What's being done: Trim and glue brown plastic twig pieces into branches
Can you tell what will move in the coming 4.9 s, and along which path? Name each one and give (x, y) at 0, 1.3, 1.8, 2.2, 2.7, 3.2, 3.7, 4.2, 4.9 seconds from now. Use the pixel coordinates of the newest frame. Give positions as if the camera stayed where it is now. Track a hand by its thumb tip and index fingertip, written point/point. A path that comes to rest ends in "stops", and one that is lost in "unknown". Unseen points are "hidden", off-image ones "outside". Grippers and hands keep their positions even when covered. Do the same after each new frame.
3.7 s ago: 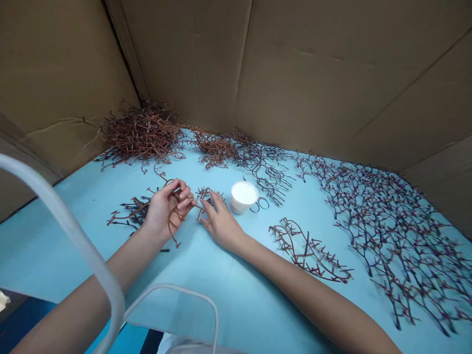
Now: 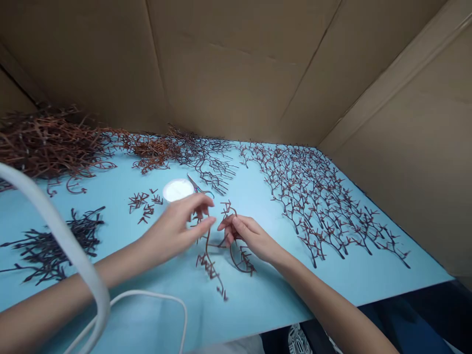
brown plastic frame with twig pieces: (221, 250) (241, 241) (233, 243) (238, 260) (238, 249) (237, 261) (241, 271) (238, 262) (246, 259)
left hand: (213, 221)/(213, 222) (229, 226)/(225, 243) (233, 228)/(224, 238) (231, 226)/(222, 247) (225, 219)/(222, 226) (226, 229)/(216, 240) (232, 245)/(212, 255) (221, 228)/(217, 234) (226, 219)/(208, 240)
right hand: (231, 215)/(221, 232) (239, 216)/(240, 239) (226, 222)/(227, 238) (229, 232)/(230, 253) (231, 224)/(224, 236) (225, 231)/(228, 245) (229, 226)/(237, 253) (224, 234)/(225, 247) (235, 229)/(233, 249)

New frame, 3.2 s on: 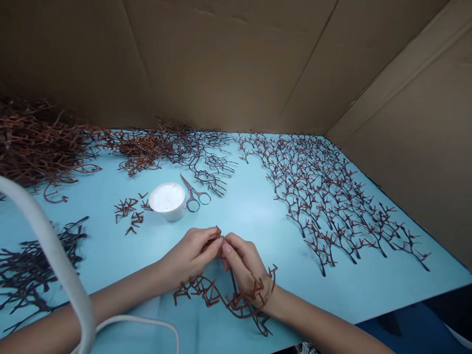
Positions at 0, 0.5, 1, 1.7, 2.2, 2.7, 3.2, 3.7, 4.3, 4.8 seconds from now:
brown plastic frame with twig pieces: (233, 291) (237, 312) (234, 297) (245, 305) (244, 276) (233, 296) (218, 226) (243, 242) (240, 258) (237, 256)
left hand: (222, 241)/(211, 254) (230, 262)/(206, 274) (216, 241)/(212, 248) (221, 232)/(202, 257) (225, 249)/(230, 259) (240, 265)/(233, 276) (211, 227)/(215, 234) (211, 273)/(214, 250) (236, 245)/(228, 257) (232, 238)/(221, 258)
right hand: (221, 243)/(225, 260) (224, 242)/(236, 271) (220, 248)/(222, 263) (231, 248)/(230, 269) (235, 227)/(226, 234) (241, 250)/(221, 252) (255, 224)/(242, 240) (241, 221)/(238, 241) (237, 232)/(235, 246) (215, 260)/(229, 263)

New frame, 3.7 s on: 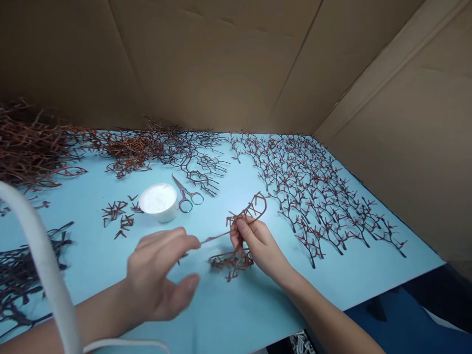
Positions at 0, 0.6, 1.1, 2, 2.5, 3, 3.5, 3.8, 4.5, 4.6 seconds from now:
brown plastic frame with twig pieces: (236, 239) (232, 254) (229, 253) (229, 259) (238, 292) (228, 255) (217, 261) (224, 267) (225, 282) (227, 281)
left hand: (204, 271)/(207, 248) (229, 242)/(222, 255) (225, 235)/(214, 256) (225, 252)/(210, 270) (221, 264)/(195, 285) (218, 225)/(215, 237) (223, 234)/(213, 251) (225, 234)/(216, 257) (218, 228)/(204, 259) (219, 231)/(203, 262)
right hand: (233, 218)/(231, 238) (229, 229)/(229, 243) (209, 257)/(223, 260) (213, 263)/(229, 266) (241, 281)/(244, 288) (218, 244)/(216, 249) (214, 246)/(218, 263) (215, 241)/(224, 266) (223, 237)/(230, 270) (224, 239)/(232, 274)

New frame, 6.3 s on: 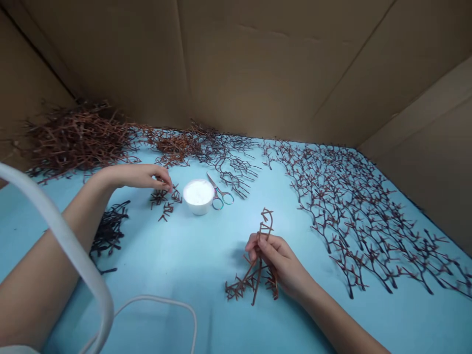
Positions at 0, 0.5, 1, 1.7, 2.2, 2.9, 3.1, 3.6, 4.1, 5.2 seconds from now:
brown plastic frame with twig pieces: (257, 267) (258, 264) (268, 274) (265, 281) (265, 281) (265, 281) (265, 281) (265, 281) (265, 281) (249, 288)
small iridescent scissors: (218, 194) (218, 194) (218, 194) (225, 192) (272, 254) (252, 292) (256, 295) (284, 236) (275, 212) (274, 211)
small brown twig piece: hidden hidden (169, 187) (169, 188) (218, 220) (237, 251) (240, 254) (172, 185) hidden hidden
left hand: (169, 188)/(169, 196) (168, 190)/(174, 195) (169, 187)/(172, 195) (169, 178)/(162, 197) (207, 209)/(215, 222) (224, 243)/(240, 261) (226, 245)/(237, 260) (170, 188)/(178, 192) (157, 175)/(170, 166) (243, 230)/(242, 229)
right hand: (256, 236)/(246, 251) (253, 230)/(249, 244) (260, 226)/(259, 221) (233, 199)/(225, 194) (259, 256)/(260, 218) (236, 300)/(246, 254) (241, 298)/(248, 259) (290, 250)/(283, 232) (281, 220)/(277, 219) (244, 236)/(247, 237)

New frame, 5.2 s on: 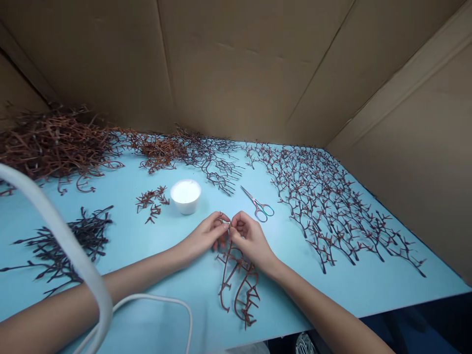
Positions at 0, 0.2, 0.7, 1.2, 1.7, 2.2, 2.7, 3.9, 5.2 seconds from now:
brown plastic frame with twig pieces: (237, 272) (233, 272) (233, 280) (224, 275) (245, 286) (237, 257) (239, 240) (202, 297) (208, 291)
left hand: (230, 222)/(229, 222) (225, 223)/(228, 226) (231, 221)/(221, 231) (237, 223)/(226, 234) (228, 215)/(213, 234) (155, 199)/(155, 203) (200, 243)/(201, 218) (218, 241)/(209, 251) (214, 243)/(203, 257)
right hand: (231, 228)/(234, 228) (229, 230)/(232, 228) (230, 220)/(234, 245) (232, 221)/(232, 246) (263, 214)/(262, 242) (246, 204)/(240, 220) (269, 199)/(263, 211) (209, 244)/(217, 259) (211, 245)/(219, 275)

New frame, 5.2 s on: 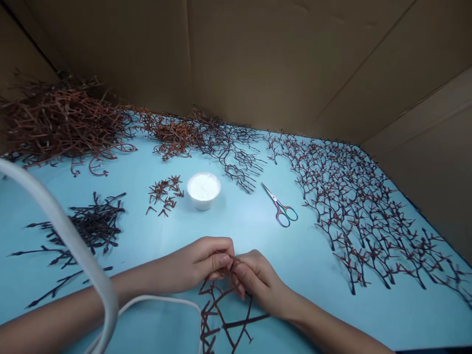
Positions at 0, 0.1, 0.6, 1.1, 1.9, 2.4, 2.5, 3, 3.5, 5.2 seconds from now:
brown plastic frame with twig pieces: (227, 310) (241, 308) (237, 298) (221, 277) (234, 298) (250, 305) (251, 306) (228, 302) (229, 291) (233, 281)
left hand: (236, 256)/(223, 271) (241, 252)/(226, 267) (224, 228)/(219, 241) (162, 184)/(170, 186) (249, 253)/(231, 269) (240, 251)/(224, 277) (238, 249)/(222, 271) (228, 232)/(218, 256) (178, 200)/(179, 187) unknown
right hand: (235, 260)/(240, 293) (237, 259)/(245, 293) (245, 250)/(242, 276) (239, 233)/(228, 255) (236, 248)/(246, 263) (245, 244)/(243, 263) (250, 241)/(248, 263) (237, 243)/(234, 254) (231, 246)/(236, 255) (239, 239)/(230, 257)

